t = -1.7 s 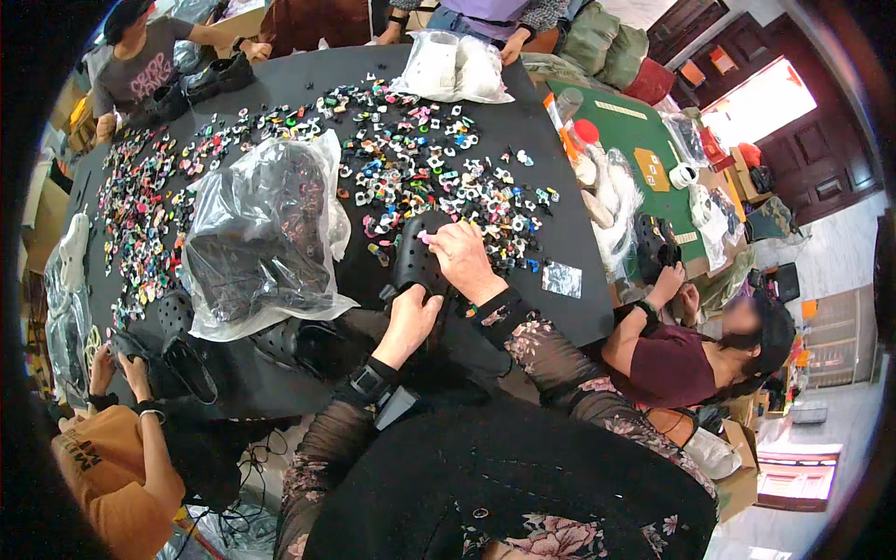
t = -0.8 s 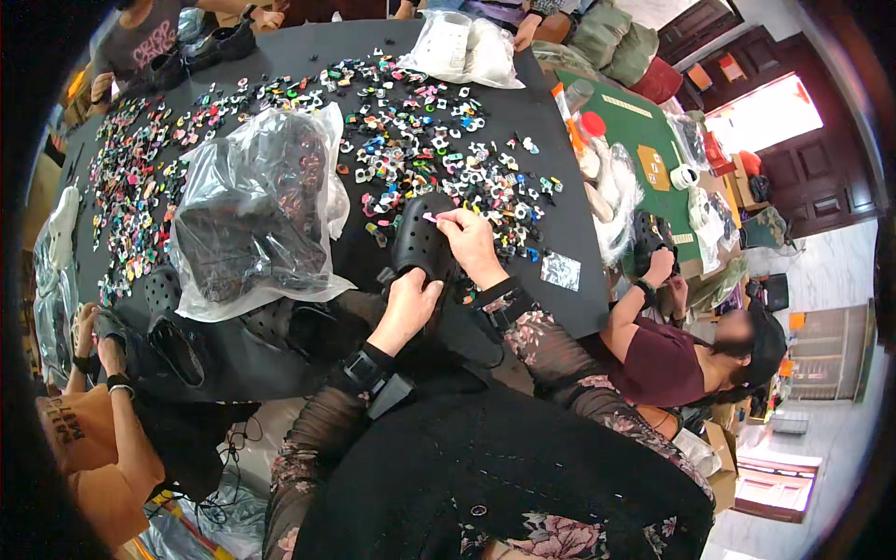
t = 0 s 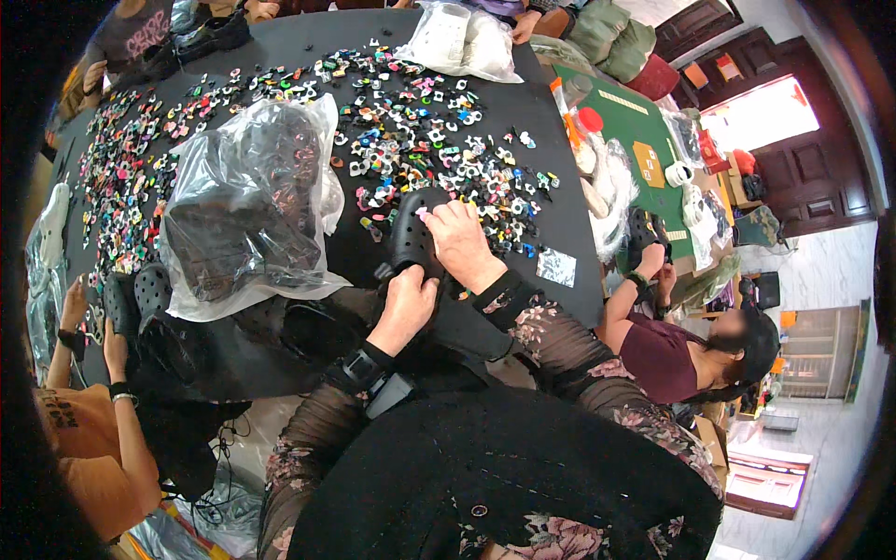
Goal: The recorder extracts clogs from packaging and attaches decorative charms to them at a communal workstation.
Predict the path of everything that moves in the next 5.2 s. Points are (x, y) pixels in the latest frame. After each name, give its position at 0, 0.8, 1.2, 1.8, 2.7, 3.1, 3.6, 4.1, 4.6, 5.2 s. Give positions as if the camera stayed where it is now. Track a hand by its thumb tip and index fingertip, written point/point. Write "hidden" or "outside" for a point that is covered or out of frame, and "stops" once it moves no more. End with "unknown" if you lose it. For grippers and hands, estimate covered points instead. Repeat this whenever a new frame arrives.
pink bow charm: (423, 213) (419, 216) (427, 214) (417, 216) (488, 219) (453, 217) (449, 229) (451, 236) (441, 229) (441, 224)
right hand: (434, 229)/(427, 214) (429, 235)/(424, 220) (444, 226)/(428, 218) (411, 227)/(420, 208) (483, 223)/(480, 221) (460, 220)/(457, 215) (453, 234)/(451, 228) (458, 236)/(455, 228) (448, 232)/(446, 226) (447, 235)/(448, 229)

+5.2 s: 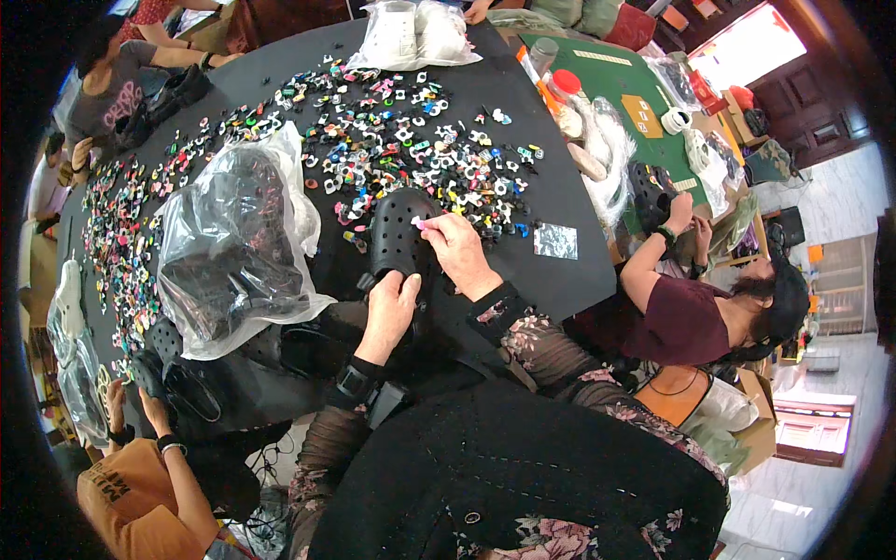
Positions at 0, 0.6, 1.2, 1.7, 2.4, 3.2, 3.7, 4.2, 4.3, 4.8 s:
pink bow charm: (419, 223) (419, 221) (419, 213) (396, 201) (388, 204) (390, 206) (390, 208) (394, 202) (393, 201) (404, 210)
right hand: (427, 233)/(427, 226) (428, 233)/(423, 225) (429, 217)/(430, 215) (406, 203)/(404, 198) (406, 213)/(393, 206) (409, 221)/(394, 205) (407, 221)/(397, 210) (403, 207)/(399, 200) (402, 206)/(401, 199) (414, 215)/(411, 211)

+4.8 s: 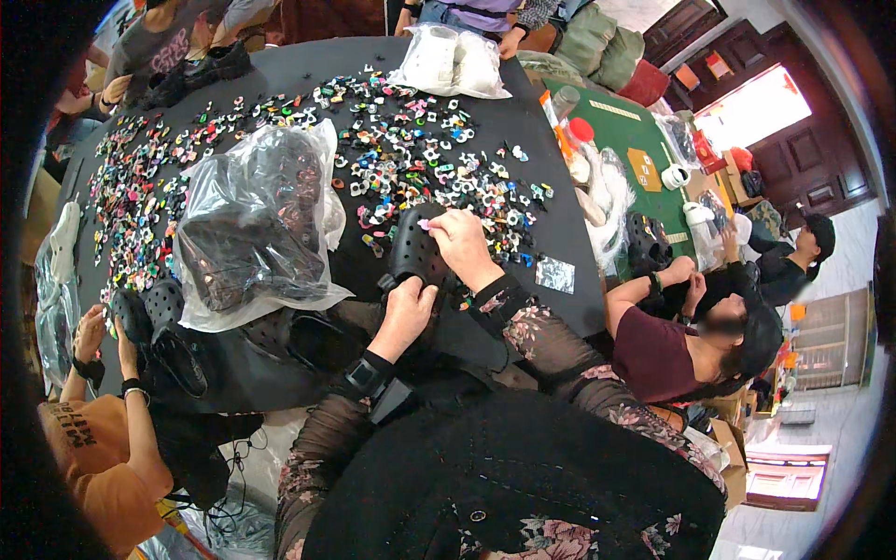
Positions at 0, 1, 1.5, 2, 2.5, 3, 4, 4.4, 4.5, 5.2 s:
right hand: (434, 230)/(432, 226) (435, 247)/(423, 229) (428, 252)/(420, 236) (430, 243)/(419, 232) (423, 241)/(428, 233) (414, 225)/(417, 226) (429, 237)/(441, 235) (426, 234)/(441, 237) (425, 235)/(442, 240) (411, 228)/(433, 236)

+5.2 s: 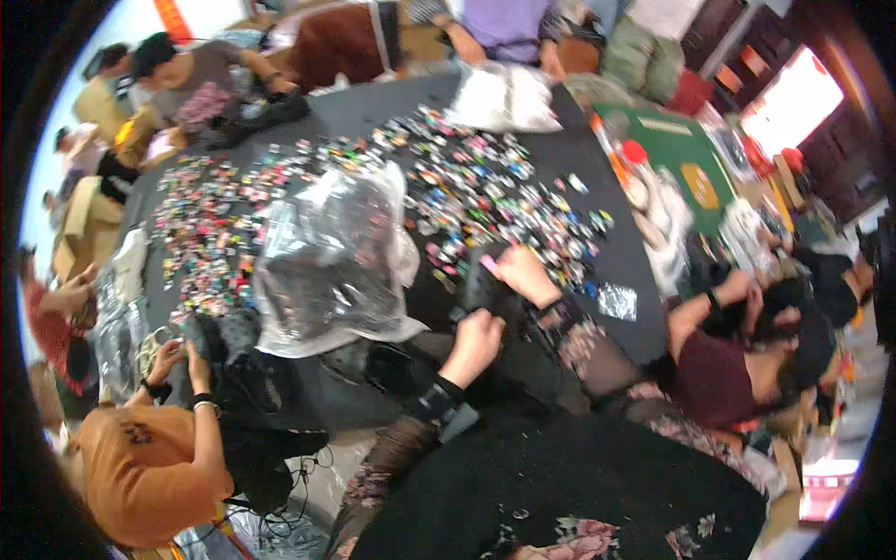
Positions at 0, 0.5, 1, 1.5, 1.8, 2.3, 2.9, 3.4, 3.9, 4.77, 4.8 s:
black clog: (484, 294) (490, 302) (483, 299) (484, 300) (486, 302) (488, 301) (495, 309) stops
left hand: (495, 319)/(485, 328) (495, 323)/(481, 334) (495, 322)/(481, 331) (490, 325)/(476, 337) (488, 330)/(475, 342) (491, 330)/(477, 342) (485, 304)/(482, 297) (488, 274)/(489, 265) (495, 275)/(492, 271) stops
right hand: (477, 267)/(497, 273) (493, 276)/(497, 270) (484, 269)/(487, 267) (482, 278)/(481, 273) (483, 283)/(483, 279) (516, 260)/(514, 252) (481, 267)/(494, 269) (502, 275)/(509, 270) (515, 276)/(512, 271) stops

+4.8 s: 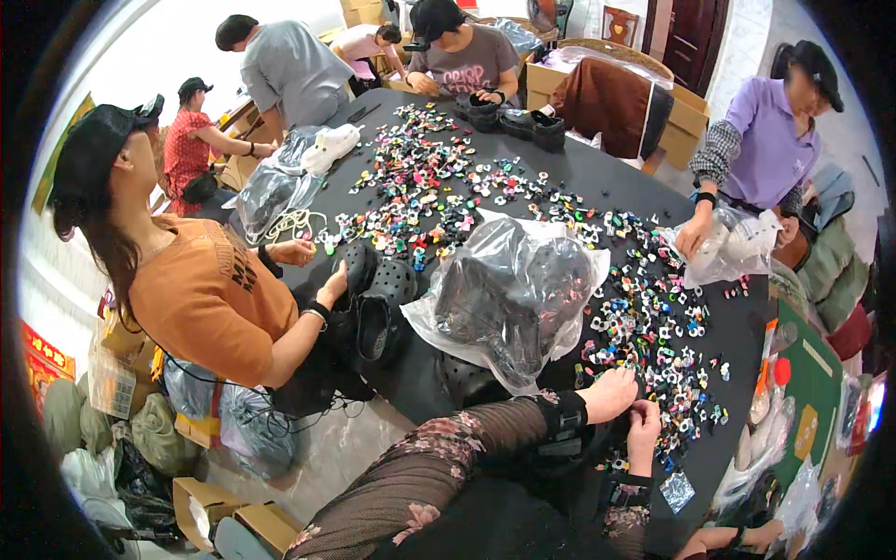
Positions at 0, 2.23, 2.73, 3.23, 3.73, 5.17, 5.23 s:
yellow charm: (620, 461) (620, 461) (626, 463) (643, 463) (643, 472) (648, 498) (648, 498)
left hand: (623, 397)/(623, 390) outside (532, 431)/(555, 435) (549, 430)/(560, 435) (552, 446)/(559, 450) stops
right hand: (635, 413)/(636, 408) (618, 479)/(619, 478) (627, 462)/(631, 461) (639, 468)/(645, 464) (644, 478)/(647, 477) (598, 465)/(606, 461) (597, 466)/(606, 462)

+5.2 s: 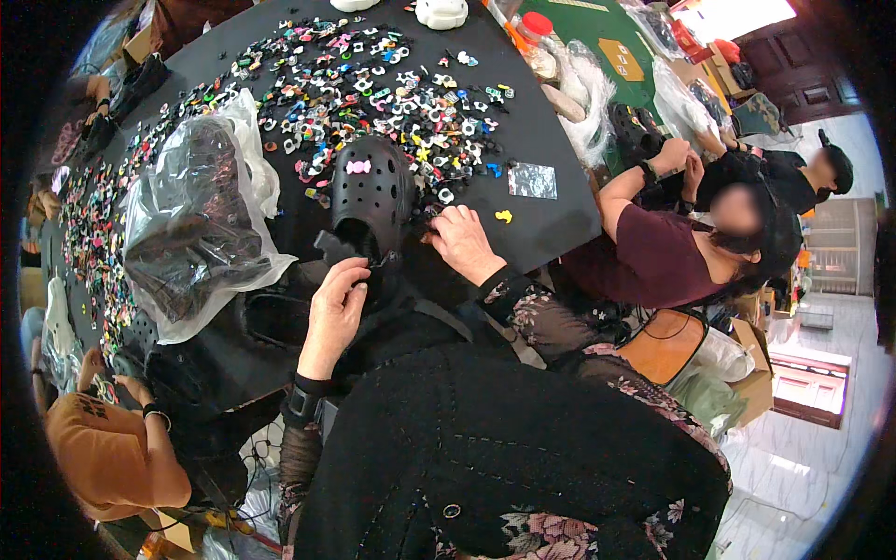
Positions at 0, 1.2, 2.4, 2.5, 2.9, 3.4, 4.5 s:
orange and green charm: (427, 238) (491, 210) hidden hidden hidden hidden (510, 221)
light blue charm: hidden hidden (443, 167) (446, 170) (442, 180) (436, 187) (379, 189)
left hand: (362, 285)/(365, 273) (358, 285)/(365, 273) (358, 286)/(364, 276) (357, 287)/(364, 277) (357, 286)/(363, 276) (357, 285)/(364, 276) (367, 210)/(372, 210)
right hand: (434, 238)/(437, 228) (498, 213)/(501, 210) (443, 163)/(445, 162) (447, 167)/(447, 166) (454, 185)/(455, 181) (447, 192)/(450, 186) (386, 199)/(390, 191)

